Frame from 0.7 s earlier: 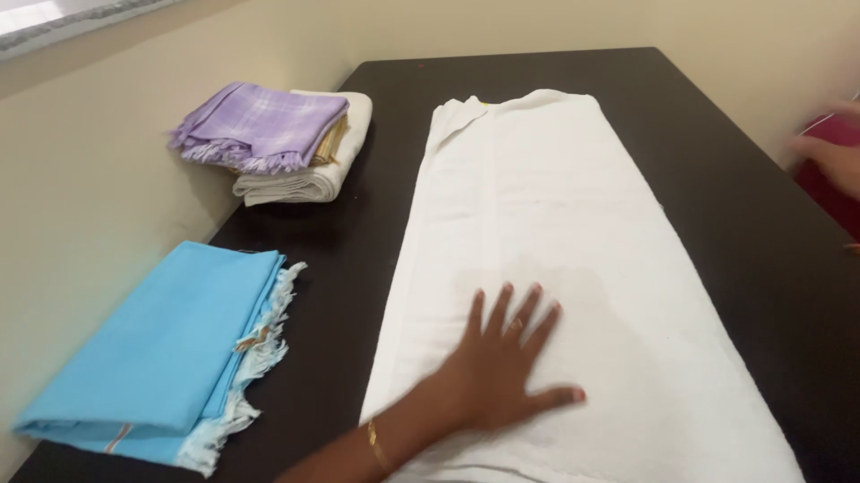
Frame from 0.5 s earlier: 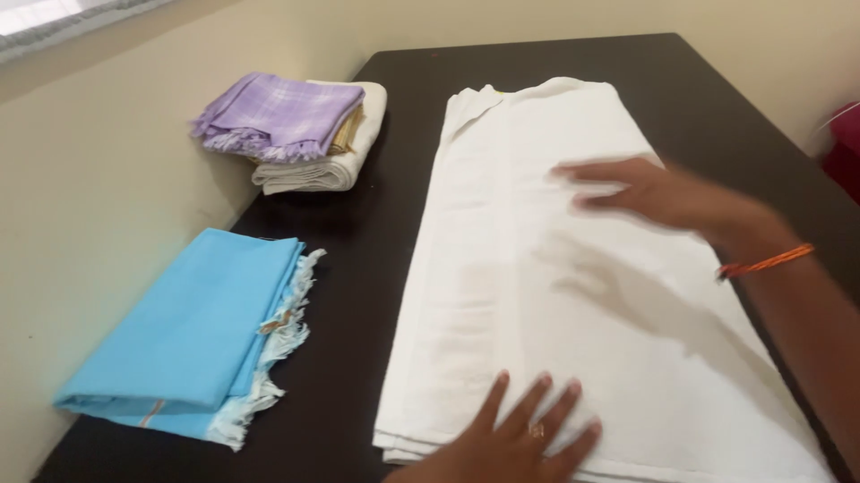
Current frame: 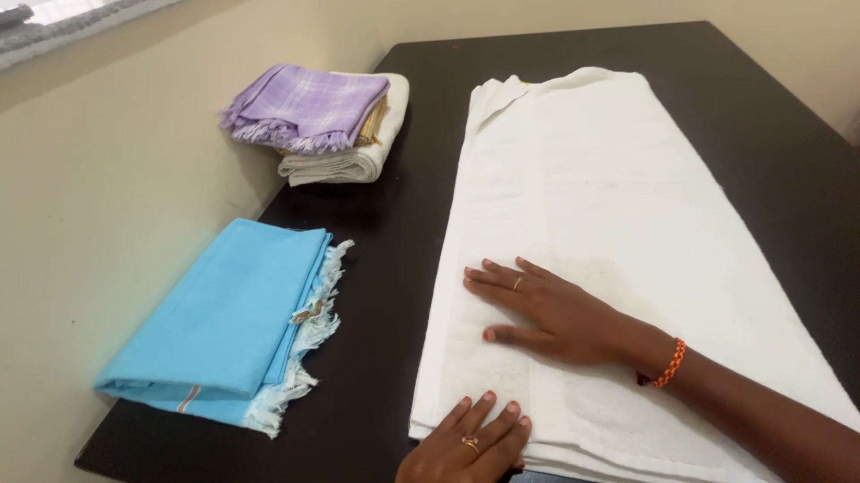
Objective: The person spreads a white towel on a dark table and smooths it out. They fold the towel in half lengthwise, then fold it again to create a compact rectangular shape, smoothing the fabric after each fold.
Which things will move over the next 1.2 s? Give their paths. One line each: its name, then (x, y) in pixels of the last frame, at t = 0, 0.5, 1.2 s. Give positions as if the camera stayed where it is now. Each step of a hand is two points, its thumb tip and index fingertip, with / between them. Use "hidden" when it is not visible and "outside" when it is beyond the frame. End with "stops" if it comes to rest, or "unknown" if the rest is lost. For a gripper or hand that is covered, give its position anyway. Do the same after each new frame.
left hand: (532, 465)/(521, 421) (522, 452)/(520, 429) (540, 467)/(518, 404)
right hand: (489, 336)/(469, 280) (521, 422)/(491, 353) (577, 466)/(568, 441)

